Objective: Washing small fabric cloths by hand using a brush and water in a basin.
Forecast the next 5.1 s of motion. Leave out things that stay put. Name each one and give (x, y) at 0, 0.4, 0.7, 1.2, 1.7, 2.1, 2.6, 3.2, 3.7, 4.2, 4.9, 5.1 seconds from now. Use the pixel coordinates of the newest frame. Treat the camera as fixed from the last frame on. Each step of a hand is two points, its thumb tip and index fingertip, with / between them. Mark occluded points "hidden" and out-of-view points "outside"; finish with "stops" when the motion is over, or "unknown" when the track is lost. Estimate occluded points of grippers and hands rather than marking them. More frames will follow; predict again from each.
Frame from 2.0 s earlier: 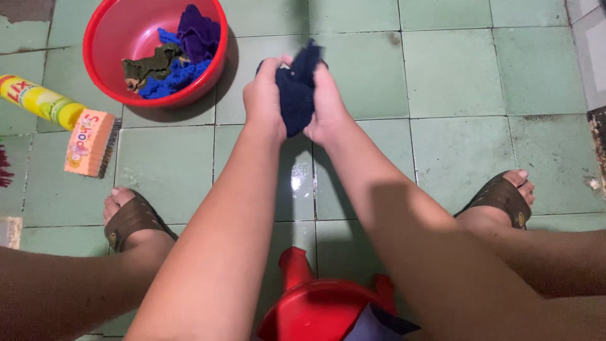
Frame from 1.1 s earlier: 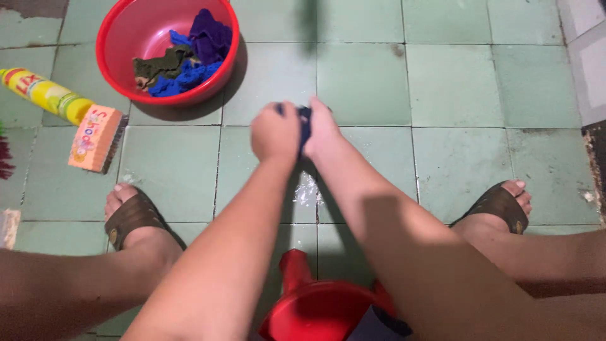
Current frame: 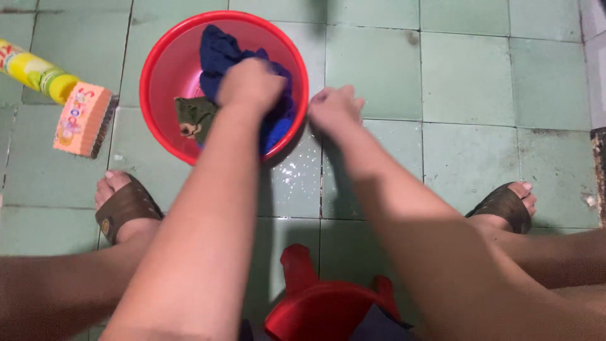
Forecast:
red plastic basin: (224, 89) (208, 82) (229, 98) (229, 98) (229, 97) (141, 79) stops
purple cloth: (277, 74) (270, 80) (298, 45) (338, 57) (405, 81) (389, 81) (323, 99) (333, 90) (331, 156) (331, 156) (327, 139) (326, 140)
left hand: (276, 79)/(268, 76) (273, 87)/(267, 84) (294, 5)/(277, 14) outside (305, 72)/(309, 109) (209, 30)/(226, 62) (317, 19)/(335, 45) (293, 100)/(298, 90) (300, 94)/(286, 74) (305, 144)/(292, 118) (301, 137)/(277, 118) (292, 135)/(271, 113)
right hand: (314, 107)/(314, 101) (286, 82)/(291, 59) (280, 72)/(279, 26) (348, 38)/(328, 57) outside/(405, 26) (375, 22)/(367, 40) (329, 34)/(313, 68) (368, 41)/(359, 62) (371, 68)/(380, 55) (320, 139)/(329, 114) (344, 118)/(347, 100) (352, 120)/(353, 103)

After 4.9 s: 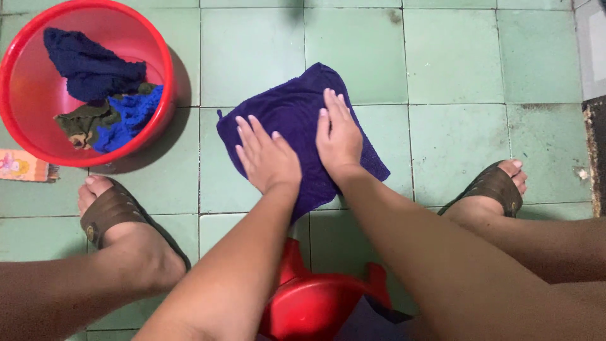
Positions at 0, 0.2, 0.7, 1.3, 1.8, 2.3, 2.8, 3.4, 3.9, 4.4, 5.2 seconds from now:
purple cloth: (301, 137) (298, 140) (303, 140) (302, 150) stops
orange scrub brush: (21, 166) (21, 166) (21, 166) (21, 166) (12, 158) (111, 179) (308, 122) (278, 124) (297, 129) (289, 128) (208, 117)
left hand: (278, 134)/(251, 115) (267, 132)/(243, 110) (272, 126)/(251, 98) (141, 177)/(139, 185) (18, 148)/(30, 145) (127, 153)/(66, 180) (318, 141)/(307, 103) (301, 140)/(299, 104) (304, 154)/(311, 122) (297, 155)/(304, 114) (236, 132)/(215, 93)
right hand: (322, 111)/(324, 90) (331, 112)/(331, 93) (322, 114)/(335, 84) (283, 130)/(296, 100) (284, 123)/(296, 90) (281, 123)/(293, 90) (300, 135)/(310, 106) (307, 134)/(326, 98) (310, 132)/(328, 99) (307, 132)/(327, 99) (303, 132)/(325, 99)

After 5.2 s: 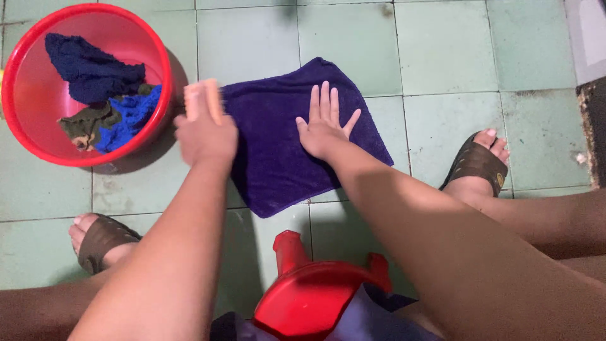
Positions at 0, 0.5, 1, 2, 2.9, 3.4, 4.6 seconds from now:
orange scrub brush: (205, 106) (236, 106) (277, 116) (282, 105) (221, 111) (284, 112) (278, 107)
left hand: (232, 121)/(210, 83) (259, 130)/(251, 93) (281, 143)/(285, 102) (296, 126)/(275, 83) (235, 115)/(204, 93) (294, 129)/(282, 90) (289, 127)/(278, 91)

